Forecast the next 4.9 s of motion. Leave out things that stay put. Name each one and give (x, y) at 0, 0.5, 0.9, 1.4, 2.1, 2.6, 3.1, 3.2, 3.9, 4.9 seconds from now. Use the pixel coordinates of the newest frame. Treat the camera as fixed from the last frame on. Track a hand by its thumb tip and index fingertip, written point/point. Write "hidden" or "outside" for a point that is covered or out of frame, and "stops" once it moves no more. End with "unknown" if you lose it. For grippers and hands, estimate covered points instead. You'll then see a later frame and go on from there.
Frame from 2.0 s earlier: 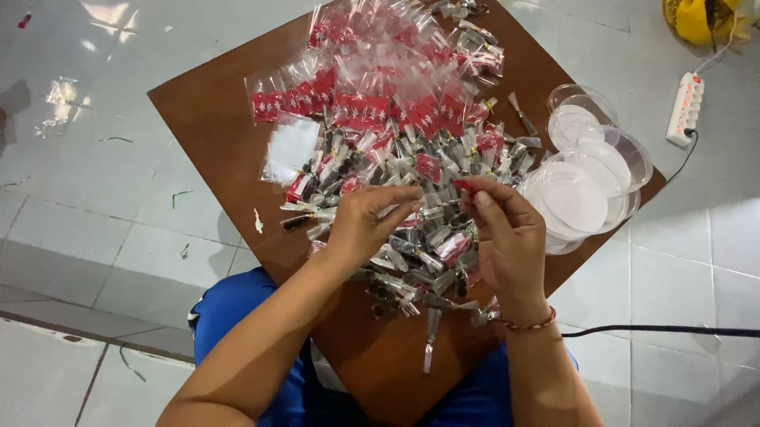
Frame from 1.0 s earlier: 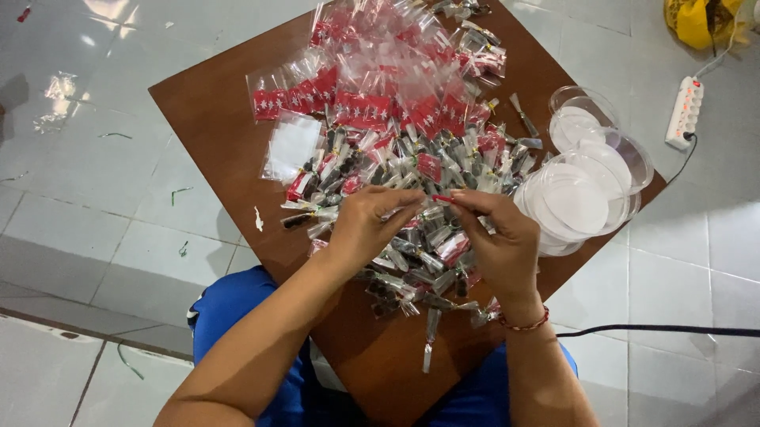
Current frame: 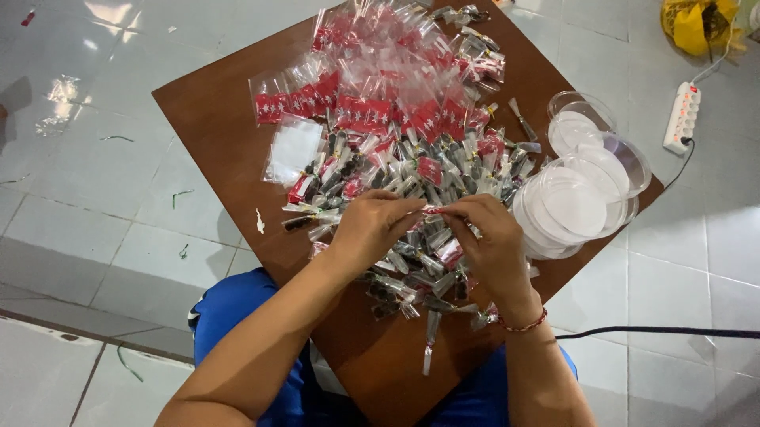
clear plastic bag: (427, 212) (432, 213) (424, 196) (424, 202) (424, 205) (426, 208) (395, 182) (368, 161) (368, 159) (382, 194)
small red and white packet: (431, 210) (434, 213) (434, 211) (427, 218) (428, 218) (428, 215) (388, 191) (363, 171) (365, 173) (381, 202)
small red and white packet: (403, 224) (403, 224) (403, 224) (403, 224) (403, 224) (403, 224) (403, 224) (403, 224) (406, 224) (417, 213)
left hand: (417, 215)/(425, 207) (421, 224)/(431, 214) (425, 217)/(413, 182) (425, 226)/(425, 212) (426, 214)/(430, 207) (426, 219)/(430, 204) (406, 194)/(409, 176) (379, 171)/(380, 152) (382, 174)/(385, 157) (387, 204)/(388, 189)
right hand: (444, 212)/(441, 209) (429, 225)/(432, 220) (447, 218)/(451, 218) (441, 225)/(441, 224) (444, 216)/(432, 218) (434, 227)/(443, 218) (463, 200)/(453, 191) (440, 205)/(441, 197) (362, 249)/(358, 236) (413, 221)/(413, 215)

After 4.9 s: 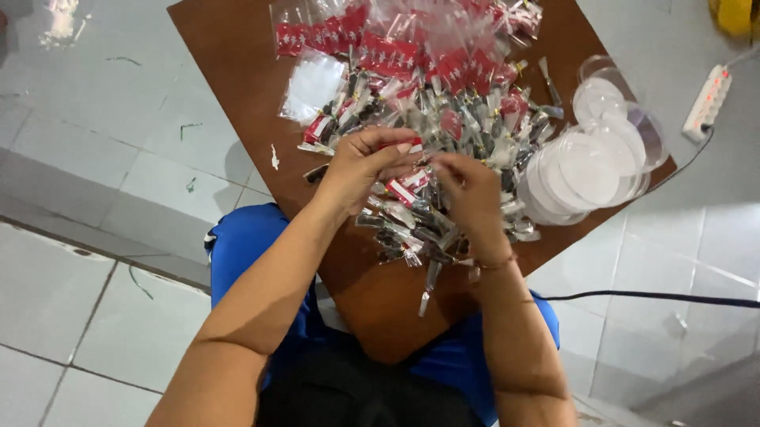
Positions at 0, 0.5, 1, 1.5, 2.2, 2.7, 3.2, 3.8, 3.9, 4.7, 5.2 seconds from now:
clear plastic bag: (406, 138) (418, 150) (417, 153) (422, 164) (436, 153) (446, 161) (438, 167) (437, 168) (436, 167) (437, 174) (405, 116)
small red and white packet: (404, 146) (420, 164) (419, 166) (420, 174) (433, 164) (436, 172) (422, 171) (421, 172) (420, 172) (420, 176) (395, 128)
small red and white packet: (435, 164) (491, 152) (468, 158) (463, 161) (466, 148) (459, 161) (458, 166) (448, 168) (448, 166) (440, 174) (415, 122)
left hand: (410, 148)/(412, 133) (424, 162)/(426, 141) (424, 168)/(425, 147) (430, 178)/(434, 158) (436, 162)/(442, 147) (442, 170)/(444, 156) (451, 182)/(454, 163) (447, 189)/(451, 173) (447, 185)/(448, 166) (450, 185)/(461, 172) (406, 122)/(407, 109)
right hand: (430, 171)/(431, 164) (504, 156)/(498, 139) (479, 159)/(486, 151) (475, 167)/(483, 152) (480, 156)/(488, 152) (470, 166)/(488, 154) (462, 178)/(469, 156) (453, 180)/(459, 170) (449, 176)/(454, 162) (449, 179)/(458, 171) (481, 148)/(474, 144)

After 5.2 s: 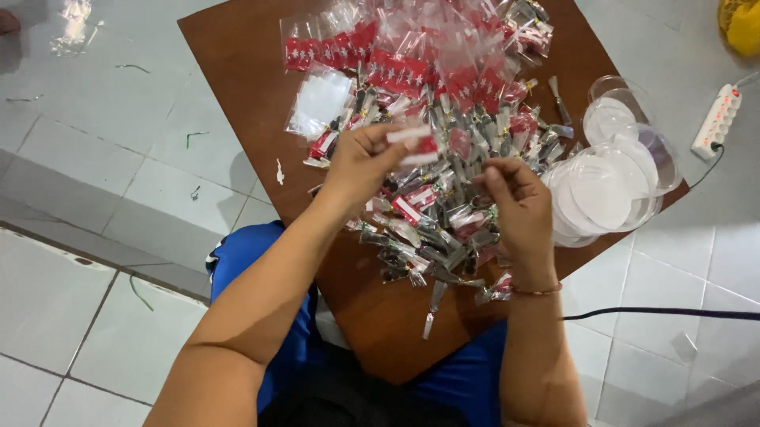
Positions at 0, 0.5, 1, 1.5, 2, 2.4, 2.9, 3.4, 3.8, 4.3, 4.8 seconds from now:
clear plastic bag: (412, 138) (415, 142) (423, 150) (431, 162) (432, 166) (431, 165) (437, 177) (439, 192) (440, 195) (439, 198) (442, 205)
small red and white packet: (401, 149) (405, 155) (413, 162) (421, 175) (422, 177) (421, 176) (425, 188) hidden hidden hidden hidden
small red and white packet: (423, 146) (427, 151) (433, 158) (441, 173) (442, 175) (442, 175) (446, 186) (448, 201) (447, 205) (444, 209) (444, 213)
small red and white packet: (406, 210) (407, 209) (483, 163) (495, 162) (483, 168) (487, 168) (484, 169) (474, 180) (470, 183) (463, 184) (454, 192)
left hand: (413, 144)/(414, 130) (422, 147)/(421, 137) (428, 155)/(427, 143) (432, 171)/(431, 157) (432, 174)/(434, 159) (434, 174)/(434, 160) (444, 182)/(448, 170) (444, 201)/(448, 186) (444, 203)/(450, 188) (445, 204)/(450, 192) (453, 207)/(458, 187)
right hand: (489, 171)/(482, 167) (405, 220)/(412, 209) (482, 171)/(485, 164) (503, 171)/(507, 164) (493, 172)/(495, 166) (496, 173)/(497, 167) (496, 178)/(499, 169) (482, 183)/(502, 179) (479, 187)/(503, 175) (471, 187)/(473, 173) (459, 194)/(470, 183)

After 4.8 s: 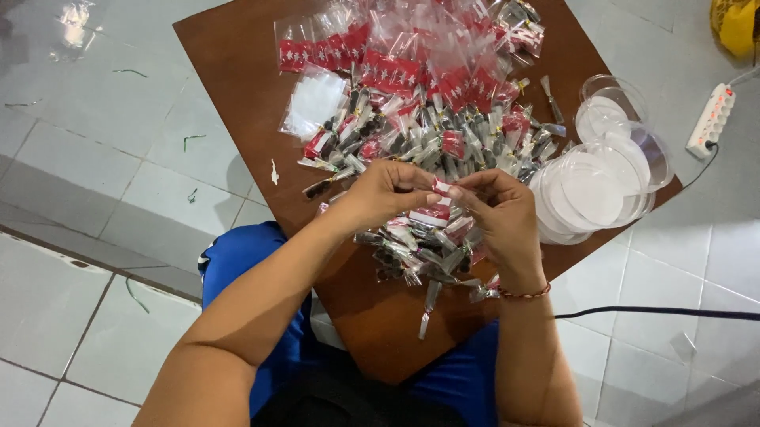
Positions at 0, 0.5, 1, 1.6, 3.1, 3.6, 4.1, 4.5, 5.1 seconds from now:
clear plastic bag: (432, 202) (431, 200) (430, 201) (429, 200) (455, 183) (445, 165) (446, 171) (445, 178) (440, 186)
small red and white packet: (443, 189) (441, 184) (436, 185) (433, 184) (457, 180) (447, 179) (451, 187) (452, 184) (444, 195)
left hand: (442, 204)/(447, 184) (437, 200)/(440, 181) (441, 202)/(443, 183) (440, 198)/(445, 183) (441, 196)/(458, 184) (434, 177)/(439, 163) (441, 183)/(446, 158) (443, 186)/(443, 172) (434, 192)/(436, 184)
right hand: (448, 191)/(460, 180) (449, 187)/(455, 177) (448, 190)/(453, 179) (447, 191)/(452, 183) (476, 176)/(483, 164) (484, 167)/(485, 152) (458, 178)/(466, 158) (461, 177)/(464, 174) (448, 188)/(453, 184)

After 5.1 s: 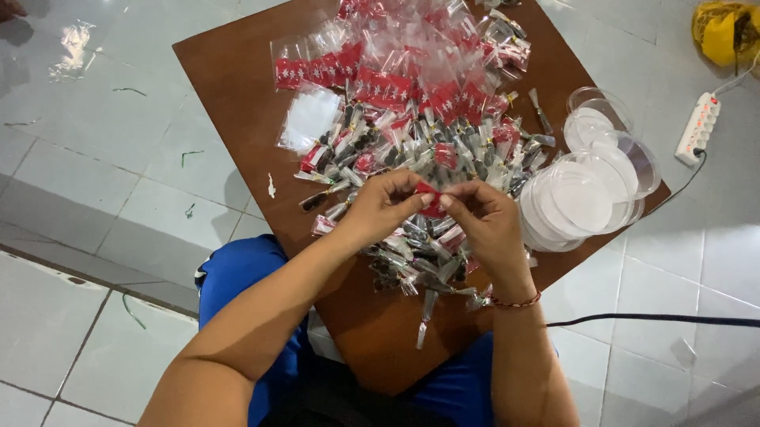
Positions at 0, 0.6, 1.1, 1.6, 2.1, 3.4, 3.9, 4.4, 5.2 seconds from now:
clear plastic bag: (433, 197) (434, 199) (435, 201) (436, 199) (437, 204) (400, 70) (375, 84) stops
clear plastic bag: hidden hidden hidden hidden (313, 121) (313, 121) (318, 112) (308, 118) (453, 199)
left hand: (428, 203)/(429, 195) (434, 202)/(435, 194) (433, 199)/(432, 186) (425, 187)/(425, 183) (421, 198)/(422, 189) (392, 70)/(382, 45) (322, 116)/(294, 97) (302, 119)/(279, 96) (435, 207)/(442, 203)
right hand: (440, 199)/(446, 194) (442, 194)/(444, 189) (457, 187)/(451, 189) (465, 186)/(448, 188) (458, 194)/(450, 192) (447, 203)/(444, 196) (439, 201)/(438, 197) (432, 205)/(434, 199) (470, 182)/(454, 187)

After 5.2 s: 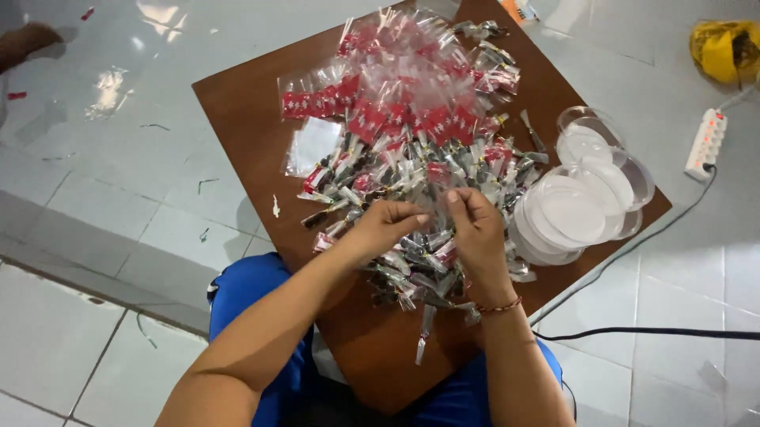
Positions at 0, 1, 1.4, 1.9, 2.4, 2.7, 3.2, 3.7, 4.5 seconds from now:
clear plastic bag: (437, 209) (408, 212) (406, 213) (422, 216) (419, 200) (418, 201) (403, 206) (413, 215) (414, 209)
left hand: (425, 219)/(433, 216) (402, 195)/(408, 228) (402, 199)/(406, 232) (412, 200)/(414, 222) (407, 190)/(399, 180) (421, 215)/(414, 192) (407, 192)/(411, 219) (412, 197)/(411, 234) (403, 184)/(415, 202)
right hand: (455, 194)/(441, 200) (412, 214)/(415, 221) (399, 220)/(401, 224) (434, 198)/(433, 205) (440, 199)/(437, 185) (436, 206)/(434, 208) (400, 219)/(401, 219) (418, 208)/(420, 210) (450, 197)/(444, 204)

